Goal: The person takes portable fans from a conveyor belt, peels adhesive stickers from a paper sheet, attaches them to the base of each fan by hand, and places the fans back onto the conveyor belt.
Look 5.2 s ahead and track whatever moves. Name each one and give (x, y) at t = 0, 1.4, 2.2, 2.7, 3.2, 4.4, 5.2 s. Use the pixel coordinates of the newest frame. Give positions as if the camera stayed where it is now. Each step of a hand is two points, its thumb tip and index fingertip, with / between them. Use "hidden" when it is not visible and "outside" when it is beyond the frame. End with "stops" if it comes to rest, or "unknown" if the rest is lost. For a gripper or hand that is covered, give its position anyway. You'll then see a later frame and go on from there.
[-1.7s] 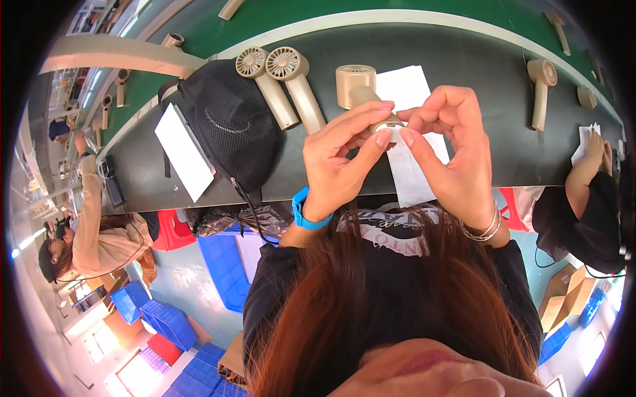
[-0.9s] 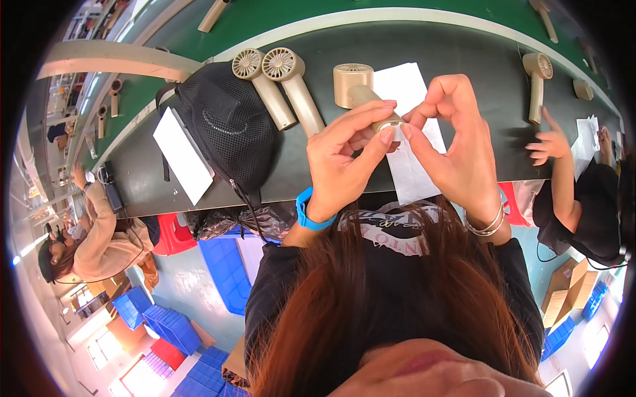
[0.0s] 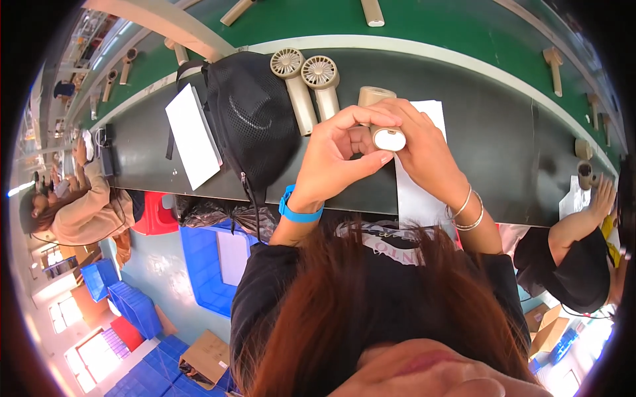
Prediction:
beige handheld fan: (382, 115) (245, 19) stops
beige handheld fan: (324, 87) (324, 87) (324, 87) (324, 87) (324, 87) (325, 91) (384, 119)
beige handheld fan: (554, 68) (554, 68) (554, 68) (552, 41) (570, 48) hidden hidden
small white oval sticker: hidden hidden hidden hidden hidden (427, 158) (411, 157)
left hand: (391, 160)/(388, 127) (426, 176)/(422, 132) (428, 175)/(424, 131) (418, 176)/(416, 134) (412, 170)/(415, 135) (343, 141)/(339, 118) (397, 167)/(400, 131)
right hand: (394, 138)/(377, 115) (441, 147)/(441, 145) (518, 57)/(533, 43) (525, 61)/(552, 64) (524, 31)/(558, 42) (436, 167)/(439, 151) (427, 161)/(438, 140)

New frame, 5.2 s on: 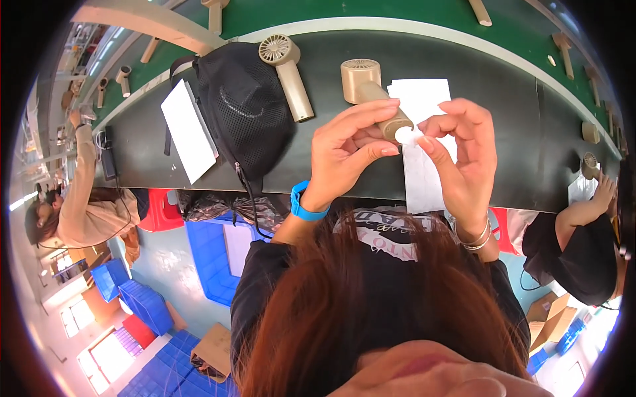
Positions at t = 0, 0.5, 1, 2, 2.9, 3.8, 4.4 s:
beige handheld fan: (372, 95) (378, 96) (384, 97) (396, 100) outside (442, 2) (442, 2)
stack of white sticker sheets: (425, 147) (425, 147) (425, 147) (425, 147) (425, 147) (437, 148) (394, 126)
single white paper sheet: hidden hidden hidden hidden (338, 143) (400, 124) (378, 59)
small white oval sticker: (405, 135) (402, 139) (403, 137) (405, 141) (468, 12) hidden hidden
left hand: (392, 147)/(392, 109) (388, 143)/(395, 114) (391, 143)/(397, 114) (393, 143)/(399, 120) (331, 105)/(321, 81) (343, 127)/(339, 110) (398, 148)/(390, 100)
right hand: (423, 139)/(433, 116) (417, 135)/(439, 104) (419, 133)/(440, 106) (422, 139)/(439, 109) (478, 13)/outside (453, 158)/(437, 156) (450, 105)/(441, 86)

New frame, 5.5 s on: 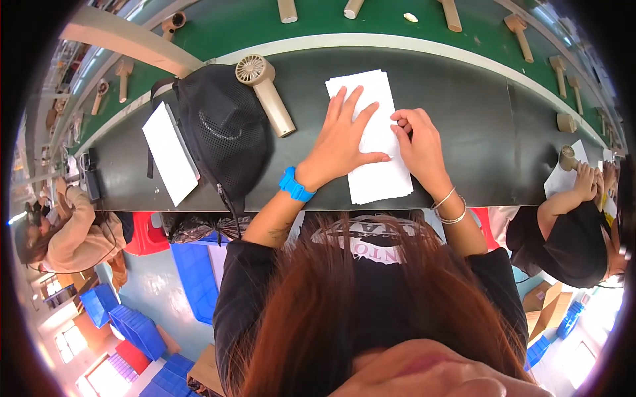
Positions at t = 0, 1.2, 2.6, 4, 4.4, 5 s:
beige handheld fan: (265, 93) (260, 91) (331, 40) (355, 35) (356, 34) (359, 27)
small white oval sticker: hidden hidden (406, 66) (385, 86) stops
left hand: (384, 157)/(377, 105) (385, 171)/(375, 116) (363, 87)/(355, 52) (376, 99)/(379, 70) stops
right hand: (397, 125)/(396, 116) (285, 117)/(272, 73) (421, 64)/(423, 61) (399, 84)/(416, 59) stops

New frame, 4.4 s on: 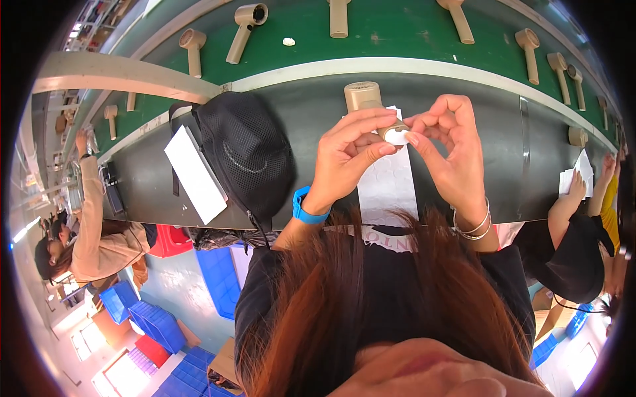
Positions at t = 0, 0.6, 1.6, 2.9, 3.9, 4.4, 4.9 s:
beige handheld fan: (372, 107) (373, 107) (376, 20) (187, 64) stops
beige handheld fan: (338, 17) (338, 17) (338, 17) (353, 126) (379, 135) (384, 136) (390, 133)
small white oval sticker: (396, 137) (399, 137) (380, 59) hidden hidden hidden hidden
left hand: (389, 147)/(392, 118) (392, 146)/(395, 119) (352, 54)/(336, 30) (364, 114)/(346, 90) (398, 164)/(396, 133) (396, 168)/(400, 138) (396, 165)/(403, 138)
right hand: (410, 133)/(431, 110) (414, 134)/(431, 108) (372, 27)/(368, 27) (369, 156)/(371, 148) (414, 156)/(432, 120) (416, 156)/(434, 128) (417, 154)/(435, 128)

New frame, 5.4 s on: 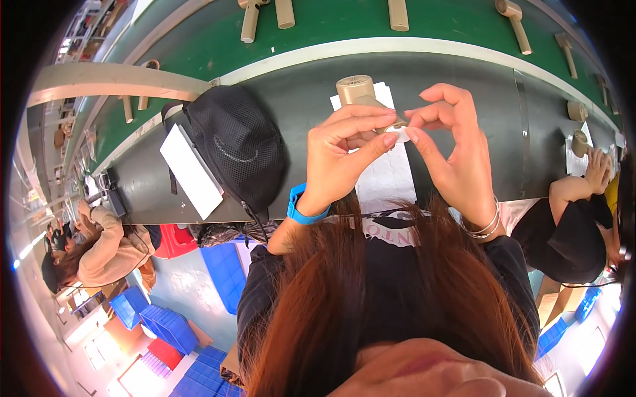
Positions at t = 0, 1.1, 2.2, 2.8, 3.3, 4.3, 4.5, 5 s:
beige handheld fan: (365, 99) (305, 7) (205, 45) stops
beige handheld fan: (284, 13) (284, 13) (332, 102) (334, 97) (332, 111) (343, 117) stops
small white oval sticker: hidden hidden hidden hidden (391, 134) (381, 143) stops
left hand: (389, 139)/(392, 116) (318, 31)/(302, 24) (357, 101)/(330, 80) (368, 100)/(340, 77) (365, 119)/(344, 89) (373, 155)/(368, 125) stops
right hand: (411, 130)/(427, 98) (330, 21)/(321, 18) (384, 142)/(384, 134) (391, 138)/(390, 134) (400, 131)/(400, 129) (394, 138)/(409, 116) stops

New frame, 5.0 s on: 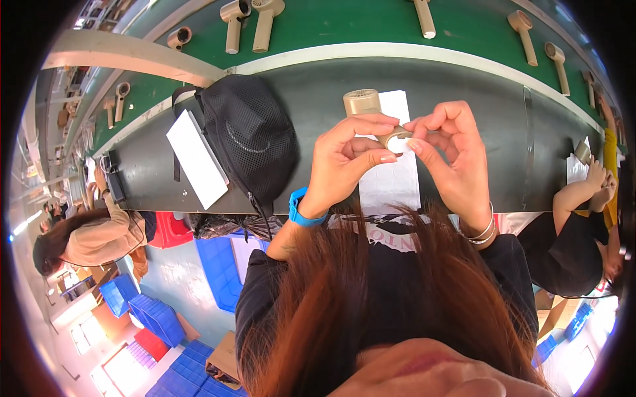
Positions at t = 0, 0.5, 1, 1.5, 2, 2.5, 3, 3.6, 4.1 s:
beige handheld fan: (374, 113) (377, 113) (380, 114) (372, 115) (371, 32) outside outside stops
beige handheld fan: (264, 24) (264, 24) (264, 24) (264, 24) (264, 24) (214, 25) outside (375, 96) (380, 99)
small white oval sticker: (399, 145) (399, 145) (404, 145) (383, 141) (396, 74) hidden hidden hidden hidden
left hand: (389, 154)/(388, 128) (390, 156)/(389, 130) (397, 154)/(394, 131) (381, 147)/(378, 126) (397, 78)/(380, 43) (234, 27)/(227, 32) outside (381, 97)/(369, 61) (386, 111)/(379, 76)
right hand: (412, 142)/(429, 122) (412, 141)/(430, 122) (419, 141)/(436, 119) (425, 120)/(428, 104) (403, 44)/(389, 37) (421, 15)/(425, 3) (404, 170)/(381, 147) (393, 145)/(393, 139) (414, 142)/(418, 137)

